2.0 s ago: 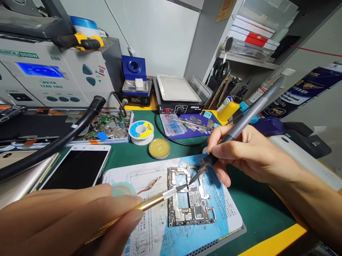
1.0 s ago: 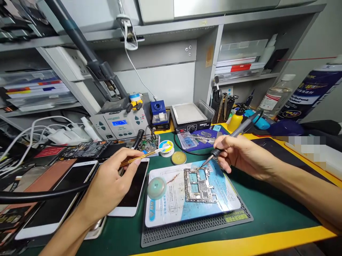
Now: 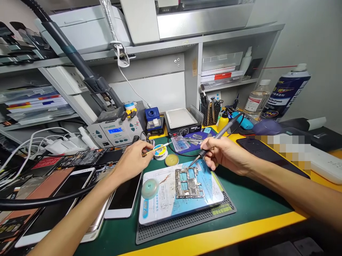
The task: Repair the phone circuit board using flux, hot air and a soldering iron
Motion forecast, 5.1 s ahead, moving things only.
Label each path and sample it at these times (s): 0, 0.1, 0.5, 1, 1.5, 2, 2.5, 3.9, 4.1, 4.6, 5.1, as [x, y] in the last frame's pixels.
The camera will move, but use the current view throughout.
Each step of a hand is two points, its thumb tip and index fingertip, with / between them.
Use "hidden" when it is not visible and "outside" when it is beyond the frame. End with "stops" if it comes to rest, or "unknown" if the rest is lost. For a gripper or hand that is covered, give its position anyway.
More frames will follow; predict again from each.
grey soldering iron: [217, 138] [216, 139] [215, 138] [215, 139] [209, 140] [208, 142] [214, 136] [213, 138] [214, 137] [215, 137] [214, 127]
pale green solder wick spool: [150, 188] [150, 188] [148, 183] [142, 179] [165, 177] [165, 176] [166, 184] [167, 180] [164, 176] [165, 176] [126, 146]
left hand: [156, 150]/[152, 147] [153, 152]/[149, 149] [155, 187]/[153, 171] [156, 178]/[149, 171] [174, 174]/[171, 167] [175, 173]/[172, 167] [159, 187]/[178, 183] [161, 182]/[176, 179] [166, 178]/[170, 169] [169, 179]/[173, 172] [133, 142]/[130, 143]
right hand: [202, 148]/[204, 150] [202, 147]/[204, 149] [203, 147]/[206, 150] [201, 148]/[207, 152] [201, 151]/[200, 154] [199, 154]/[203, 158] [204, 149]/[206, 152] [203, 148]/[208, 153] [204, 147]/[208, 152] [204, 148]/[208, 152] [197, 132]/[196, 137]

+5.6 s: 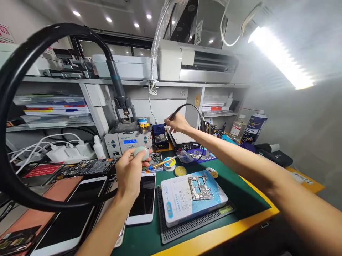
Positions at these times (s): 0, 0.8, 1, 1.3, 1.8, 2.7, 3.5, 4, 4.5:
grey soldering iron: [169, 119] [163, 130] stops
pale green solder wick spool: [141, 153] [152, 161] [151, 162] [147, 159] [136, 156] [144, 159] [146, 160] [149, 161] [154, 164]
slim metal tweezer-like snips: hidden hidden hidden hidden hidden hidden [208, 132] [223, 147] [234, 163]
left hand: [144, 146]/[144, 146] [160, 151]/[161, 152] [161, 151]/[162, 153] [155, 148]/[155, 149] [142, 142]/[143, 146] [157, 152]/[152, 153] [154, 151]/[152, 153] [160, 152]/[157, 155] [167, 156]/[163, 160]
right hand: [163, 122]/[164, 121] [162, 138]/[164, 138] [169, 147]/[171, 149] [174, 149]/[180, 153] [186, 148]/[192, 150] [206, 127]/[207, 123] [205, 123]/[205, 121] [219, 136]/[219, 134] [232, 168]/[231, 164]

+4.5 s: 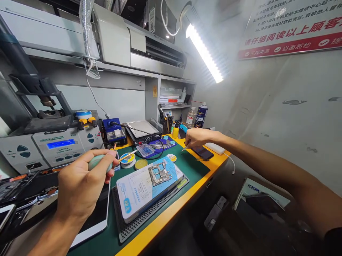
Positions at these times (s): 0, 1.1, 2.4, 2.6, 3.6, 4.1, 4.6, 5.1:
pale green solder wick spool: [100, 164] [100, 169] [115, 174] [115, 175] [112, 173] [105, 173] [109, 173] [118, 176]
slim metal tweezer-like snips: [186, 146] [142, 152] [144, 155] stops
left hand: [117, 151]/[113, 157] [117, 155]/[119, 160] [126, 151]/[130, 161] [127, 150]/[131, 160] [127, 154]/[126, 170] [125, 156]/[125, 161] [125, 159]/[130, 154] [132, 162]/[137, 159]
right hand: [186, 149]/[185, 147] [140, 150]/[140, 168] [142, 153]/[143, 171] [142, 151]/[143, 169] [137, 150]/[141, 169] [136, 157]/[144, 172] [140, 151]/[139, 172] [141, 151]/[140, 171]

